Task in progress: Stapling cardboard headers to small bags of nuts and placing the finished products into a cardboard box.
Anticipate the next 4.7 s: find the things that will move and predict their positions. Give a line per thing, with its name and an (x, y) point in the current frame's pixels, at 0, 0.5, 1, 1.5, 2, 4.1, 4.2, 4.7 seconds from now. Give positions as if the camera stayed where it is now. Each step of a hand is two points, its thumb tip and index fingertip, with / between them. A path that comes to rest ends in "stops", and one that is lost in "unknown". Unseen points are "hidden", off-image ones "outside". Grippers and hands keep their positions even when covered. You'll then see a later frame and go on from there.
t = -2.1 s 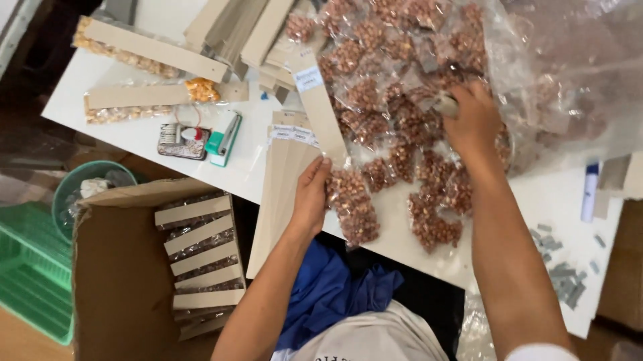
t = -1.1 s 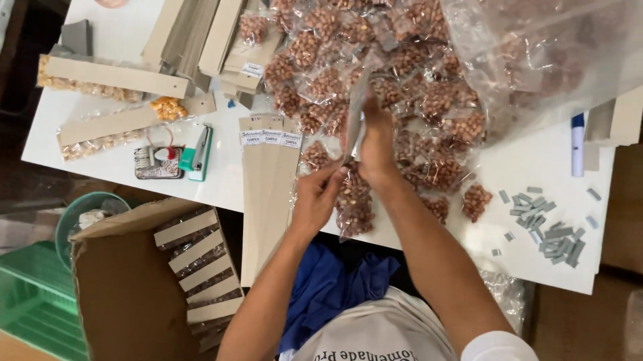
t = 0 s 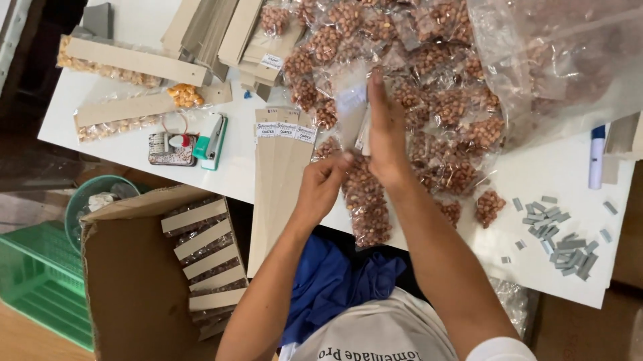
beige stapler: (370, 120) (407, 113) (379, 97) (411, 49) (357, 97) hidden hidden (448, 237)
labeled cardboard strip for nut bags: (357, 155) (339, 157) (357, 155) (348, 156) (349, 158) hidden hidden (206, 259)
left hand: (347, 155)/(352, 175) (317, 142)/(314, 137) (336, 133)/(346, 154) (325, 138)/(325, 150) (295, 128)/(326, 127) (79, 296)/(105, 263) (186, 245)/(191, 233) (294, 232)/(263, 221)
right hand: (373, 79)/(351, 101) (398, 120)/(399, 109) (350, 106)/(358, 108) (383, 51)/(393, 54) (338, 110)/(341, 100) unknown

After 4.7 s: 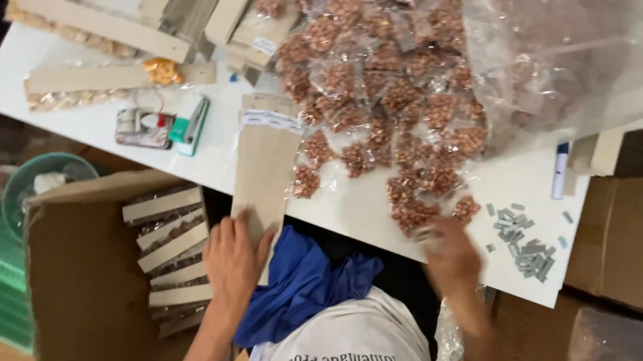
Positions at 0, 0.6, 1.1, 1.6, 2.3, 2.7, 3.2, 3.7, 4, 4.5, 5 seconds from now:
beige stapler: (428, 238) (392, 272) (375, 222) (391, 170) (363, 271) (356, 246) (368, 171) (370, 194) (335, 244) (355, 241) (379, 177)
labeled cardboard strip for nut bags: (259, 191) (256, 170) (341, 108) (354, 112) (296, 111) (329, 111) (361, 127) (295, 114) (324, 104) (337, 104) (396, 120)
small bag of nuts: hidden (395, 226) (348, 246) (348, 219) (312, 217) hidden hidden hidden hidden hidden hidden
small bag of nuts: hidden (362, 209) hidden hidden (352, 229) (335, 215) (331, 217) (323, 212) hidden hidden hidden
left hand: (277, 226)/(245, 213) (245, 245)/(240, 245) (330, 206)/(337, 208) (339, 210)/(342, 189) (307, 200)/(315, 191) (324, 198)/(333, 207) (326, 207)/(332, 214) (304, 190)/(307, 181) (309, 177)/(319, 182) (340, 181)/(343, 194) (365, 210)/(367, 203)
right hand: (424, 238)/(424, 229) (403, 259)/(397, 248) (368, 222)/(368, 209) (370, 166)/(363, 166) (359, 247)/(364, 246) (333, 241)/(351, 224) (358, 157)/(359, 162) (374, 193)/(380, 190) (326, 217)/(330, 216) (341, 221)/(345, 216) (397, 144)/(368, 155)

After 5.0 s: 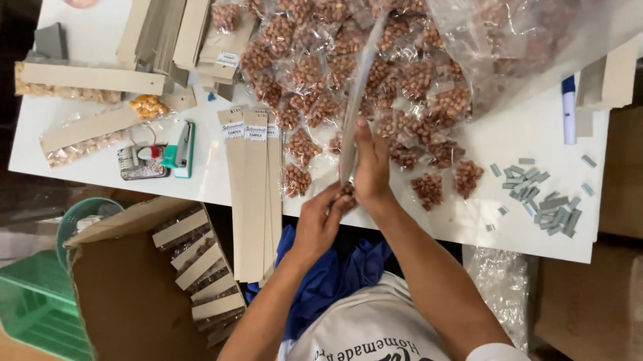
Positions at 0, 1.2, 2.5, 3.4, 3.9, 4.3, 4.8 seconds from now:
beige stapler: (354, 160) (354, 144) (331, 133) (327, 121) (266, 88) (309, 57) (391, 124)
labeled cardboard strip for nut bags: (359, 100) (347, 100) (320, 114) (285, 120) (252, 141) (263, 147) (262, 155)
left hand: (348, 196)/(350, 189) (337, 174)/(346, 183) (324, 168)/(329, 183) (290, 147)/(301, 162) (261, 166)/(274, 179) (264, 160)/(275, 158) (266, 162)/(273, 156)
right hand: (362, 125)/(340, 142) (335, 112)/(332, 127) (331, 88)/(314, 112) (305, 131)/(321, 128) (248, 101)/(260, 89) (308, 75)/(314, 58) (395, 135)/(391, 98)

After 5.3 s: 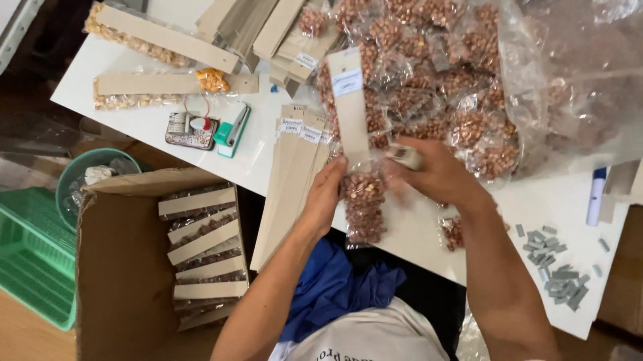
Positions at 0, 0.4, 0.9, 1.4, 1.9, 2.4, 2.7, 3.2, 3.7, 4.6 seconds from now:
beige stapler: (404, 156) (417, 151) (394, 132) (407, 91) (387, 130) (392, 126) (448, 97) (393, 125) (385, 81) (436, 79)
labeled cardboard strip for nut bags: (355, 145) (359, 148) (371, 152) (345, 154) (362, 150) (378, 162) (362, 160) (370, 161) (365, 164) (355, 172)
left hand: (346, 162)/(353, 155) (350, 162)/(360, 179) (358, 169)/(367, 186) (337, 159)/(339, 154) (323, 150)/(342, 179) (374, 165)/(373, 184) (353, 151)/(359, 160) (361, 140)/(372, 140) (346, 145)/(352, 167) (331, 142)/(330, 134)
right hand: (386, 167)/(388, 160) (373, 148)/(366, 159) (388, 89)/(381, 103) (380, 106)/(398, 105) (370, 144)/(384, 139) (405, 82)/(384, 85) (428, 112)/(447, 114) (367, 137)/(378, 128) (357, 80)/(365, 98) (398, 101)/(399, 96)

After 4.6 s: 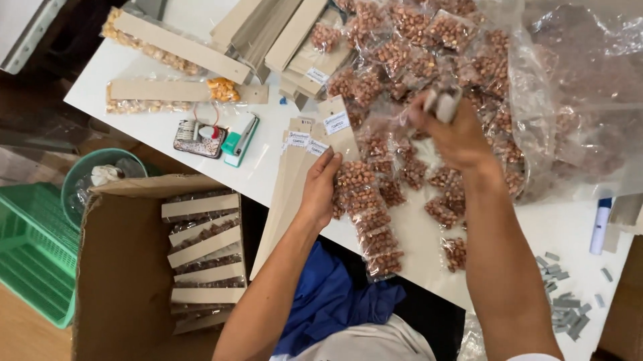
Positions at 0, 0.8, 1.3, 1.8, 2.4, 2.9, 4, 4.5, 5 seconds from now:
beige stapler: (443, 103) (390, 116) (421, 261) (383, 272) (400, 274) hidden (492, 60) (460, 115) (386, 227)
labeled cardboard strip for nut bags: (358, 188) (375, 190) (359, 180) (359, 185) (329, 195) (118, 239) (198, 226) stops
left hand: (336, 157)/(335, 149) (365, 169)/(373, 162) (353, 140)/(347, 139) (346, 142)/(344, 137) (309, 179)/(320, 179) (95, 245)/(110, 240) (291, 261)/(270, 237) (276, 271)/(255, 248) (262, 262)/(263, 249)
right hand: (405, 122)/(405, 118) (397, 92)/(371, 115) (407, 248)/(410, 242) (372, 265)/(385, 256) (381, 275)/(377, 256) (465, 232)/(459, 231) (476, 57)/(497, 47) (456, 126)/(459, 92) (408, 210)/(386, 201)

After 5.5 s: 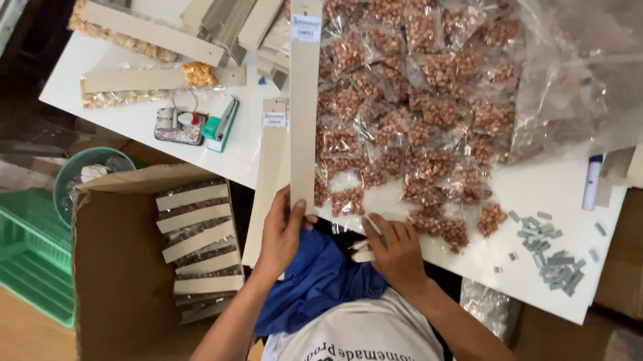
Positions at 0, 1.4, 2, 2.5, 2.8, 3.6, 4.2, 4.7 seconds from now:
beige stapler: (364, 251) (425, 135) (439, 145) (407, 150) (409, 128) (398, 140) (386, 120) (408, 99)
labeled cardboard strip for nut bags: (303, 105) (378, 78) (337, 71) (374, 75) (383, 73) (347, 73) (367, 73) (304, 94)
small bag of nuts: (348, 201) (365, 185) (358, 181) hidden hidden hidden hidden hidden
left hand: (300, 202)/(303, 185) (356, 168)/(364, 158) (346, 165)/(350, 166) (375, 143)/(373, 153) (362, 160)/(368, 178) (343, 136)/(348, 141) (357, 153)/(350, 179) (329, 144)/(321, 144)
right hand: (375, 235)/(363, 221) (413, 124)/(394, 124) (445, 154)/(456, 125) (386, 155)/(392, 145) (408, 96)/(390, 104) (374, 150)/(381, 149) (385, 80)/(362, 94) (402, 104)/(412, 84)

